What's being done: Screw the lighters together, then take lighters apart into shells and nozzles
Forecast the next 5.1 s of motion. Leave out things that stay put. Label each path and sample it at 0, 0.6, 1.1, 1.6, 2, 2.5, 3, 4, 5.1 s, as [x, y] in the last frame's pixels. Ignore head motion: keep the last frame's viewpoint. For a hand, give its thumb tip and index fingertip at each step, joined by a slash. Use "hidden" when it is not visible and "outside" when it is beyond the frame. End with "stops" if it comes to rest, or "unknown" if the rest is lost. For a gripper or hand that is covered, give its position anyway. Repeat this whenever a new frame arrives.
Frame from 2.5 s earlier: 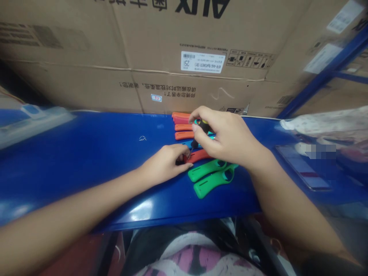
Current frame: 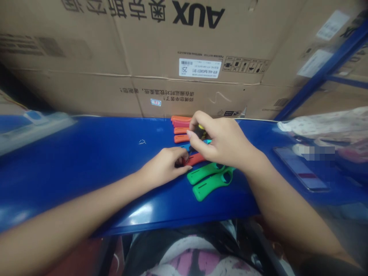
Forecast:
black and yellow screwdriver: [198, 134] [197, 134] [200, 133] [198, 132] [200, 132] [215, 124] [210, 130] [205, 144] [215, 142]
left hand: [190, 168]/[188, 164] [190, 168]/[188, 164] [190, 167]/[188, 165] [191, 167]/[188, 164] [191, 167]/[188, 164] [190, 164]/[187, 163] [188, 160]/[185, 163] [138, 143]/[142, 144] [198, 182]/[196, 175]
right hand: [192, 135]/[190, 130] [193, 136]/[188, 122] [197, 137]/[188, 122] [196, 136]/[191, 126] [193, 134]/[191, 128] [207, 127]/[208, 127] [204, 133]/[208, 132] [199, 145]/[200, 148] [207, 142]/[208, 143]

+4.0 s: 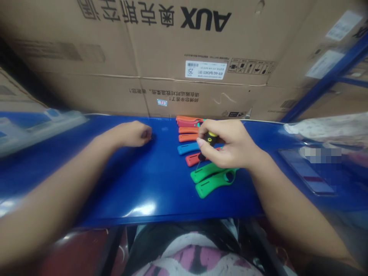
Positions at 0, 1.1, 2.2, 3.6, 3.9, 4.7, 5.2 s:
black and yellow screwdriver: [208, 142] [217, 140] [206, 148] [212, 146] [210, 145] stops
left hand: [144, 141]/[147, 141] [200, 180]/[199, 173] stops
right hand: [202, 143]/[203, 146] [210, 140]/[211, 141] [199, 149]/[194, 143] [206, 142]/[203, 140] [205, 144]/[200, 139] [207, 143]/[196, 130] [207, 144]/[197, 132]

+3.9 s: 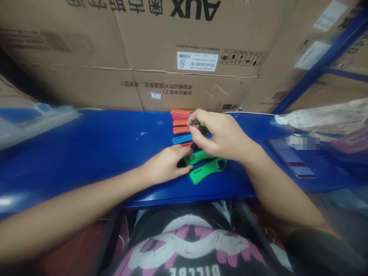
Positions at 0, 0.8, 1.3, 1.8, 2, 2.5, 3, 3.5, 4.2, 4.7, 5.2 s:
black and yellow screwdriver: [199, 133] [201, 132] [198, 132] [199, 131] [200, 133] [201, 132] [201, 132] [201, 132] [212, 122] stops
right hand: [194, 132]/[190, 128] [196, 131]/[186, 119] [196, 132]/[187, 121] [195, 133]/[189, 120] [198, 137]/[190, 130] [195, 134]/[192, 129] [192, 133]/[191, 128] [195, 135]/[191, 130] [208, 123]/[206, 122] stops

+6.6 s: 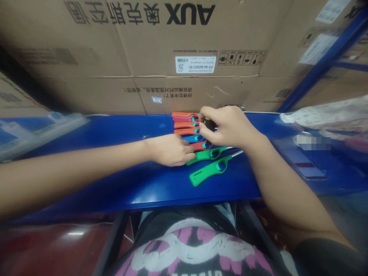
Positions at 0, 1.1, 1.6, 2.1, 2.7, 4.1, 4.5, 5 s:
black and yellow screwdriver: [209, 124] [209, 125] [209, 125] [209, 125] [212, 128] [198, 142] [197, 137] [198, 133]
left hand: [189, 160]/[185, 159] [188, 159]/[186, 160] [190, 159]/[188, 158] [190, 159]/[189, 156] [170, 137]/[168, 137] [196, 182]/[195, 173] [192, 173]/[193, 166] [195, 172]/[195, 164]
right hand: [204, 126]/[202, 124] [204, 125]/[202, 124] [205, 126]/[202, 124] [205, 126]/[202, 124] [206, 125]/[205, 126] [191, 141]/[191, 143] [191, 136]/[192, 138] [190, 128]/[191, 131]

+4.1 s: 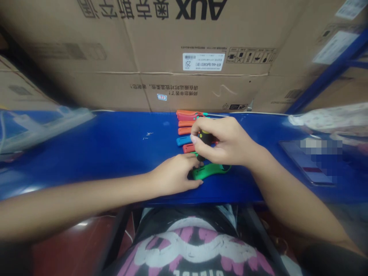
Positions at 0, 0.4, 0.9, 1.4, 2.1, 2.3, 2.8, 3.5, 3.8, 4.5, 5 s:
black and yellow screwdriver: [205, 141] [203, 136] [204, 132] [196, 134] [201, 133] [202, 134] [205, 133] [201, 134] stops
green utility lighter: [210, 170] [210, 166] [210, 165] [205, 162] stops
left hand: [199, 182]/[198, 172] [196, 172]/[197, 165] [199, 171]/[198, 164] [198, 168]/[197, 163] [197, 171]/[196, 163] [197, 171]/[196, 163] [197, 172]/[195, 163] [197, 172]/[194, 163] stops
right hand: [197, 141]/[197, 143] [197, 135]/[198, 137] [197, 127]/[197, 130] [192, 134]/[186, 126] [194, 138]/[191, 130] [195, 137]/[193, 130] [198, 133]/[195, 129] [194, 139]/[191, 129] [194, 138]/[191, 129] [193, 138]/[193, 129] [193, 136]/[190, 127]

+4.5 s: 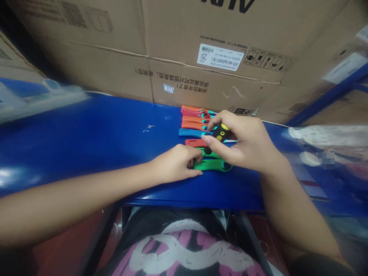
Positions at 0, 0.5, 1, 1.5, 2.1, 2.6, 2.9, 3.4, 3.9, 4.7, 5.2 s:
black and yellow screwdriver: [219, 135] [218, 134] [217, 134] [219, 135] [217, 136] [218, 135] [222, 136] [223, 136] [219, 135] [231, 135] [232, 135]
green utility lighter: [212, 165] [212, 165] [212, 165] [212, 165] [213, 165] [213, 165] [213, 165] [212, 164] [212, 164] [219, 166] [221, 166]
left hand: [202, 173]/[197, 167] [202, 174]/[197, 167] [202, 174]/[196, 167] [202, 174]/[196, 167] [202, 174]/[197, 167] [202, 174]/[197, 167] [202, 174]/[196, 168] [202, 174]/[197, 167] [202, 174]/[196, 167] [201, 165]/[195, 165] [169, 125]/[165, 128]
right hand: [210, 139]/[208, 129] [209, 137]/[206, 127] [211, 139]/[205, 120] [212, 139]/[208, 126] [213, 143]/[208, 133] [215, 141]/[207, 127] [215, 141]/[208, 130] [217, 139]/[210, 129] [213, 142]/[207, 126] [226, 138]/[224, 139] [227, 135]/[227, 138]

